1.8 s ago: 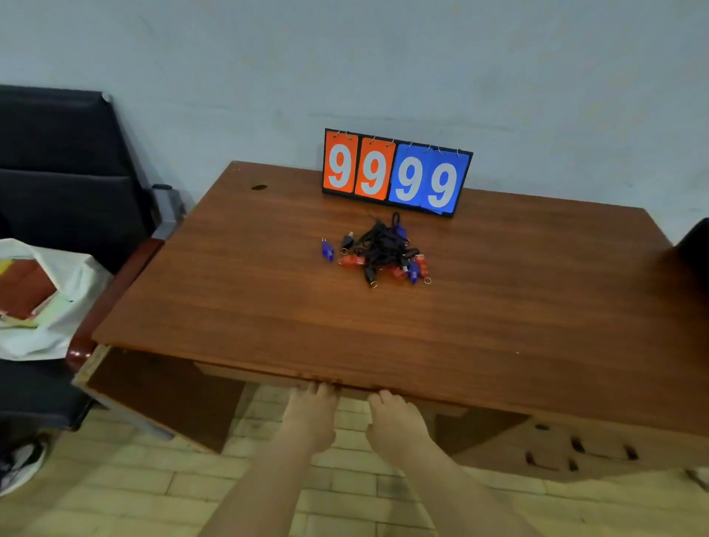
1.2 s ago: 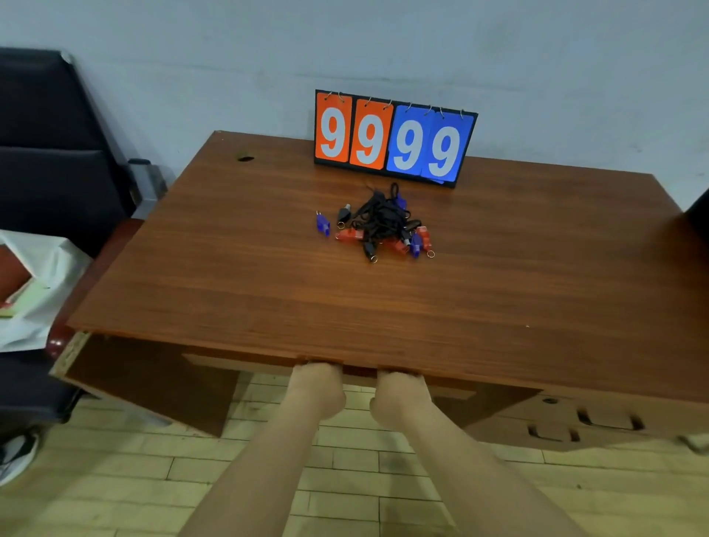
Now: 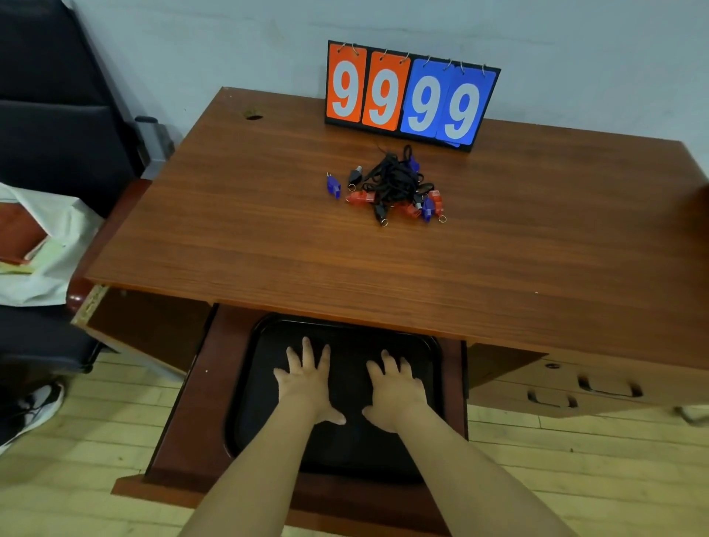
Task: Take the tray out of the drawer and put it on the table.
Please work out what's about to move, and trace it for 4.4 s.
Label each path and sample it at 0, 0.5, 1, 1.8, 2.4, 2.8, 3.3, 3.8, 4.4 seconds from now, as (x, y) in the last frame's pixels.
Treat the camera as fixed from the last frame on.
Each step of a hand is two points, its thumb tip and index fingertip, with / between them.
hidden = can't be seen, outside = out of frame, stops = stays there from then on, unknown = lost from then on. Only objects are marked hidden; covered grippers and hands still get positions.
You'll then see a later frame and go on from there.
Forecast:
black plastic tray: (336, 399) (344, 398) (342, 414) (425, 367) (634, 309) (652, 277) (610, 228) (601, 213) (601, 207)
left hand: (344, 415)/(324, 344) (285, 374)/(241, 353) (247, 366)/(224, 369) (322, 311)/(280, 317) (529, 266)/(492, 252) (549, 238)/(515, 221) (550, 227)/(510, 190) (542, 221)/(507, 186) (568, 231)/(545, 197)
right hand: (366, 408)/(372, 357) (411, 390)/(444, 369) (429, 389)/(456, 384) (514, 336)/(539, 333) (702, 289)/outside outside (679, 228)/(689, 221) (647, 217)/(658, 210) (605, 227)/(607, 192)

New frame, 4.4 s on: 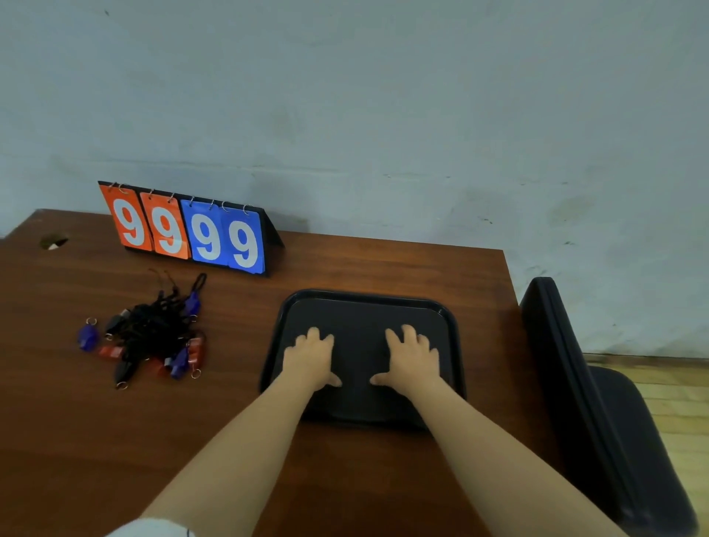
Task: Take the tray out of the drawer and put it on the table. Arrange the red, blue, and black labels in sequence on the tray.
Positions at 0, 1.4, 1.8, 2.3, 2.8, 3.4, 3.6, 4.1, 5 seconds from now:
red label with ring: (196, 353) (196, 353) (207, 348) (220, 341) (249, 325) (343, 319) (357, 327) (328, 340) (304, 310)
red label with ring: (111, 351) (111, 351) (111, 351) (94, 363) hidden hidden hidden hidden hidden
left hand: (336, 381)/(327, 334) (121, 370)/(117, 358) (83, 384)/(88, 336) (100, 358)/(84, 364) (246, 318)/(260, 328) (330, 327)/(332, 331) (352, 345)/(351, 352) (324, 346)/(329, 354) (298, 312)/(306, 313)
right hand: (369, 379)/(390, 329) (195, 357)/(201, 347) (190, 364)/(189, 345) (209, 350)/(215, 326) (259, 333)/(253, 318) (363, 306)/(369, 299) (366, 299)/(372, 294) (340, 312)/(343, 313) (306, 313)/(308, 312)

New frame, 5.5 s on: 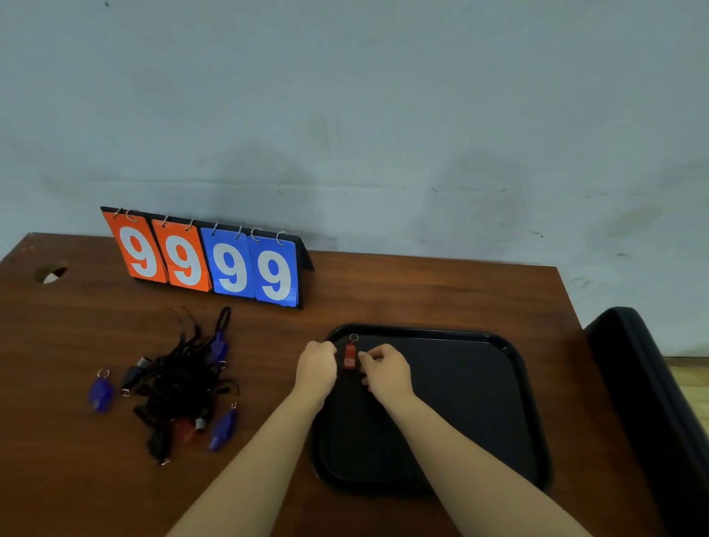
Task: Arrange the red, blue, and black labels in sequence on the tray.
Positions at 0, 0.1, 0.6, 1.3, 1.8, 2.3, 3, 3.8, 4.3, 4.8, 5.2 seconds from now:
red label with ring: hidden (333, 361) (386, 350) (412, 390) (386, 373) (372, 350) (363, 357) stops
red label with ring: (183, 431) (183, 431) (183, 431) (183, 431) (183, 431) (183, 431) (183, 431) (183, 431) (183, 433) (184, 436) (264, 433)
blue label with ring: (223, 428) (223, 428) (223, 428) (223, 428) (223, 428) (223, 428) (223, 428) (223, 428) (223, 428) (246, 437) (303, 392)
left hand: (328, 348)/(332, 351) (331, 346)/(340, 346) (370, 349)/(367, 340) (413, 412)/(410, 410) (385, 386)/(380, 380) (357, 350)/(369, 343) (338, 346)/(334, 335) (325, 349)/(327, 346) (195, 433)/(178, 415) (185, 439)/(170, 421) (268, 391)/(286, 401)
right hand: (362, 351)/(364, 357) (368, 349)/(366, 354) (408, 354)/(401, 343) (413, 350)/(407, 352) (391, 375)/(391, 369) (379, 359)/(375, 348) (368, 358)/(367, 348) (361, 353)/(364, 347) (239, 436)/(229, 416) (241, 440)/(240, 425) (304, 375)/(305, 373)

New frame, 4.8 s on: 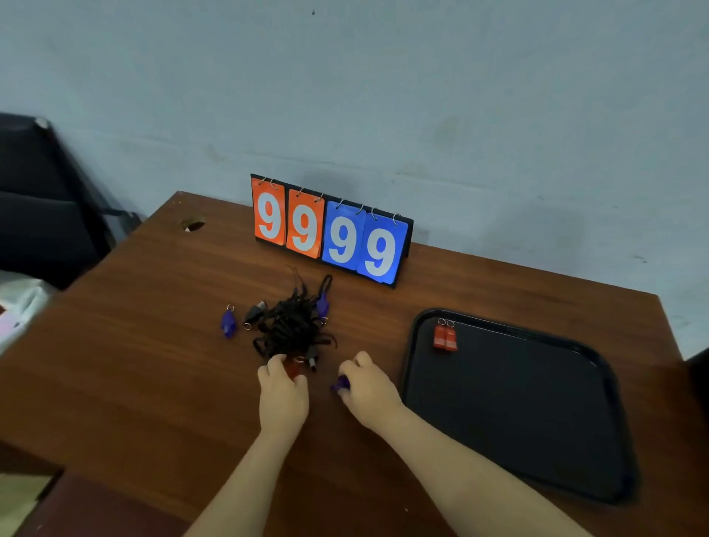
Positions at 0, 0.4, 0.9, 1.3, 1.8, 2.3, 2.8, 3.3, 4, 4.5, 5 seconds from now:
red label with ring: (294, 370) (376, 374) (506, 375) (569, 375) (563, 396) (567, 396) (517, 378) (475, 370) (462, 338) stops
blue label with ring: (341, 384) (411, 349) (523, 381) (510, 392) hidden hidden hidden hidden hidden hidden hidden
left hand: (295, 372)/(283, 356) (382, 340)/(397, 352) (485, 334)/(523, 347) (521, 362)/(528, 366) (543, 364)/(541, 381) (535, 382)/(541, 368) (501, 344)/(507, 351) (469, 343)/(469, 347) (435, 302)/(432, 305) (446, 349)/(431, 322) (456, 348)/(431, 320)
right hand: (341, 384)/(339, 372) (419, 331)/(416, 332) (506, 385)/(509, 355) (560, 379)/(566, 365) (547, 399)/(559, 384) (548, 396)/(579, 393) (505, 396)/(523, 366) (482, 378)/(480, 373) (463, 339)/(464, 344) (462, 343)/(466, 345) (461, 326)/(464, 322)

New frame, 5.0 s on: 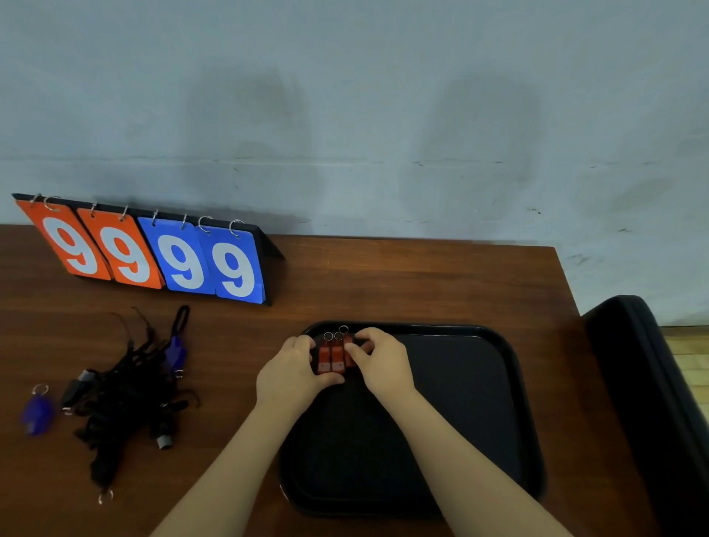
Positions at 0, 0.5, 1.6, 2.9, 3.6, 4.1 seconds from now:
blue label with ring: hidden hidden (375, 396) (382, 396) (366, 358) (360, 358)
left hand: (345, 371)/(316, 339) (340, 371)/(318, 346) (361, 394)/(356, 385) (383, 371)/(389, 368) (369, 324)/(366, 328) (305, 341)/(307, 335)
right hand: (349, 340)/(355, 330) (347, 347)/(351, 341) (398, 383)/(391, 376) (379, 411)/(388, 388) (367, 360)/(373, 349) (363, 357)/(366, 351)

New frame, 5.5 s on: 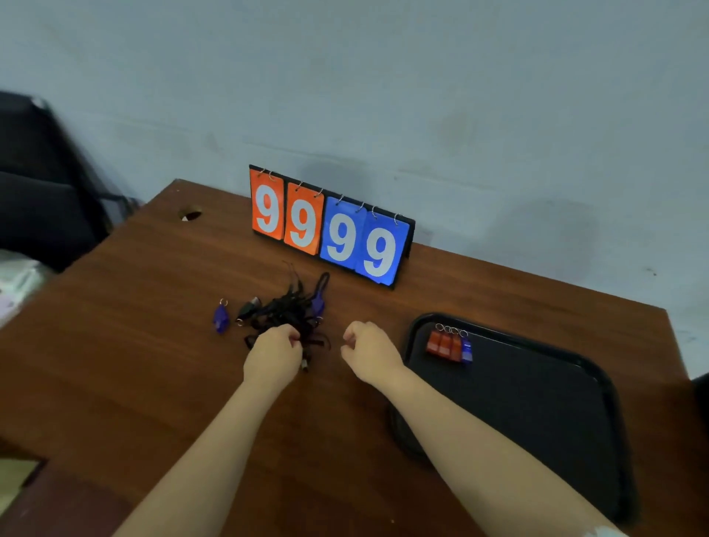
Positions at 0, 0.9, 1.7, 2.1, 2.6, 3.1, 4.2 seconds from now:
blue label with ring: (318, 304) (346, 311) (499, 367) (545, 404) (521, 417) (519, 394) (478, 356)
blue label with ring: (220, 318) (229, 323) hidden hidden (508, 398) (503, 346) (476, 315)
left hand: (293, 336)/(296, 330) (236, 321)/(228, 313) (499, 357)/(504, 364) (542, 376)/(544, 383) (531, 377)/(530, 378) (519, 359)/(520, 352) (484, 322)/(486, 319)
right hand: (342, 343)/(344, 335) (346, 317)/(351, 309) (511, 348)/(502, 341) (560, 382)/(546, 382) (527, 425)/(529, 404) (525, 414)/(535, 403) (485, 357)/(486, 356)

